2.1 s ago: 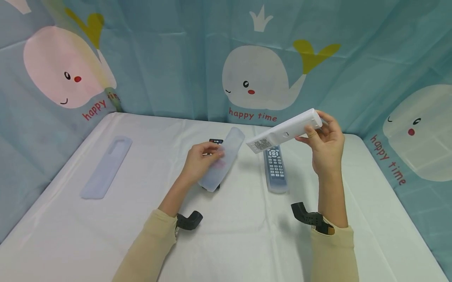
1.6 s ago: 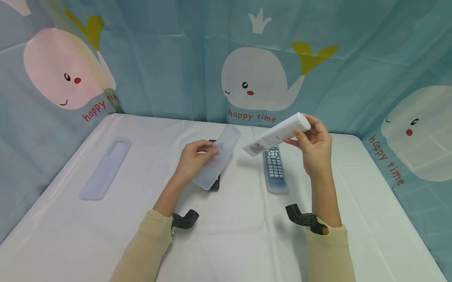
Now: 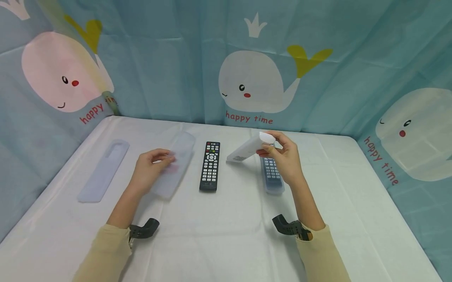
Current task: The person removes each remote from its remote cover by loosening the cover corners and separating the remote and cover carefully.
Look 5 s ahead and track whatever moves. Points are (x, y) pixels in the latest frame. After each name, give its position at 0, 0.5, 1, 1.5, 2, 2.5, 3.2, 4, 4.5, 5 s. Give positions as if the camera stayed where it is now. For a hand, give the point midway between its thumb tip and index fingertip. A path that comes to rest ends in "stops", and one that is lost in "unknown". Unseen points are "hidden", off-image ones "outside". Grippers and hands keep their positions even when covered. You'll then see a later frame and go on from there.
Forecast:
white remote: (250, 148) (252, 149) (250, 151) (247, 155) (246, 158) (243, 161) (241, 165) stops
shorter translucent remote cover: (174, 164) (164, 165) (155, 167) (151, 168) (144, 169) stops
left hand: (168, 156) (157, 156) (146, 158) (142, 158) (136, 159) (130, 159) (126, 160) stops
right hand: (259, 139) (256, 145) (254, 149) (252, 154) (248, 160) (244, 166) (240, 174) stops

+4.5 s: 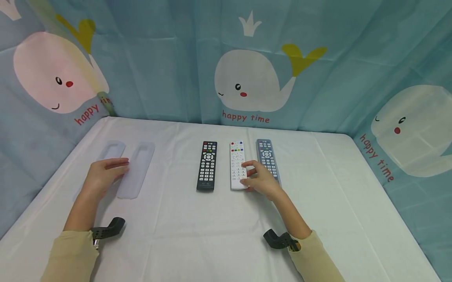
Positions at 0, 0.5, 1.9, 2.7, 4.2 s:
left hand: (119, 163) (118, 161) (156, 150) (188, 147) (246, 152)
right hand: (237, 174) (239, 174) (250, 162) (260, 153) (275, 149)

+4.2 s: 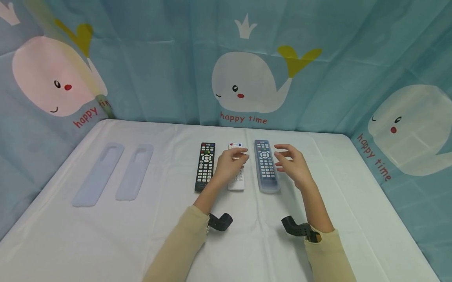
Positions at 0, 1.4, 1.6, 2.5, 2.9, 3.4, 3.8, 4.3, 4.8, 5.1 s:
black remote in translucent cover: (266, 166) (266, 166) (266, 166) (266, 165) (268, 162) (269, 160) (270, 159) (270, 156) (273, 151) (274, 149)
left hand: (243, 153) (257, 158) (257, 159) (257, 165) (259, 162) (258, 160) (260, 158) (260, 155) (262, 148) (261, 147)
right hand: (273, 150) (273, 155) (272, 156) (268, 163) (271, 160) (273, 158) (273, 158) (274, 156) (280, 146) (280, 144)

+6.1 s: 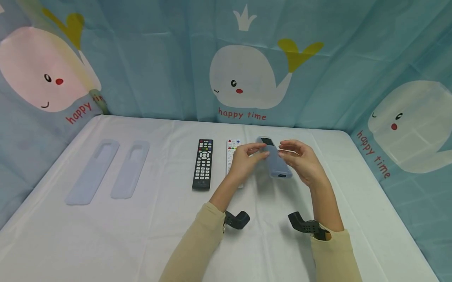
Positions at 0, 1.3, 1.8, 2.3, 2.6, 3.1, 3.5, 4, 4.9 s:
left hand: (264, 150) (260, 147) (259, 147) (259, 147) (260, 146) (260, 143) (259, 140) stops
right hand: (276, 149) (273, 149) (271, 149) (272, 148) (271, 147) (271, 144) (270, 143) (270, 142) (276, 140)

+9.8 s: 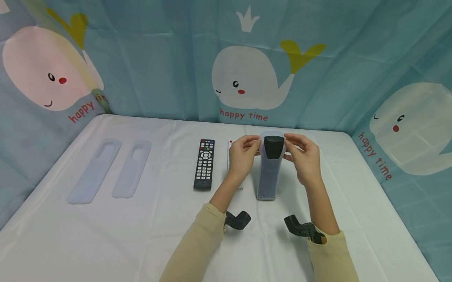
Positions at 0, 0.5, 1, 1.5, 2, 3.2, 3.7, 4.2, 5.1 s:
black remote in translucent cover: (270, 165) (270, 165) (270, 165) (272, 165) (272, 165) (278, 156) (276, 154) (269, 153) (265, 152)
left hand: (256, 139) (259, 140) (259, 140) (260, 140) (264, 142) (261, 159) (257, 158) (250, 151) (246, 148)
right hand: (282, 138) (281, 137) (277, 139) (273, 141) (276, 141) (293, 132) (296, 132) (293, 137) (288, 138)

